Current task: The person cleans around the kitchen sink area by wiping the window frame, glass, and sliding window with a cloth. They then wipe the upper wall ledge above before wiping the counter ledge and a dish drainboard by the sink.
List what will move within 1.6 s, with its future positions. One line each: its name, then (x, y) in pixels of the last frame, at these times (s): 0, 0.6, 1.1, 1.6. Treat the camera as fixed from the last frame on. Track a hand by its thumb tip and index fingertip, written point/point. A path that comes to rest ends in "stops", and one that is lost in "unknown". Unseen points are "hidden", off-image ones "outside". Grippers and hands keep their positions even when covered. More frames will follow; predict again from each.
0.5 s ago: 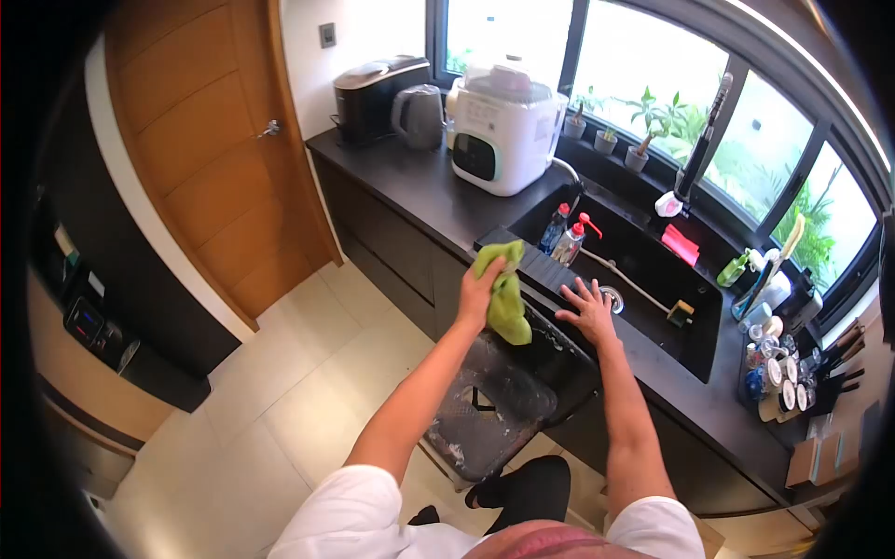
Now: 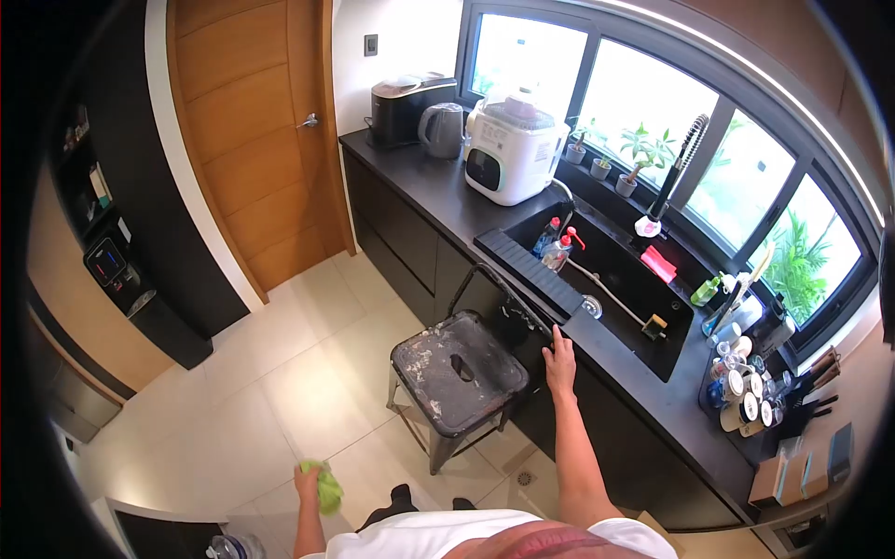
green cleaning cloth: (324, 486) (355, 490) (313, 434) (284, 400)
left hand: (319, 465)/(312, 461) (340, 473)/(330, 467) (305, 417)/(301, 412) (276, 381)/(276, 381)
right hand: (545, 351)/(557, 326) (556, 347)/(558, 335) (557, 346)/(556, 337) (557, 346)/(564, 343)

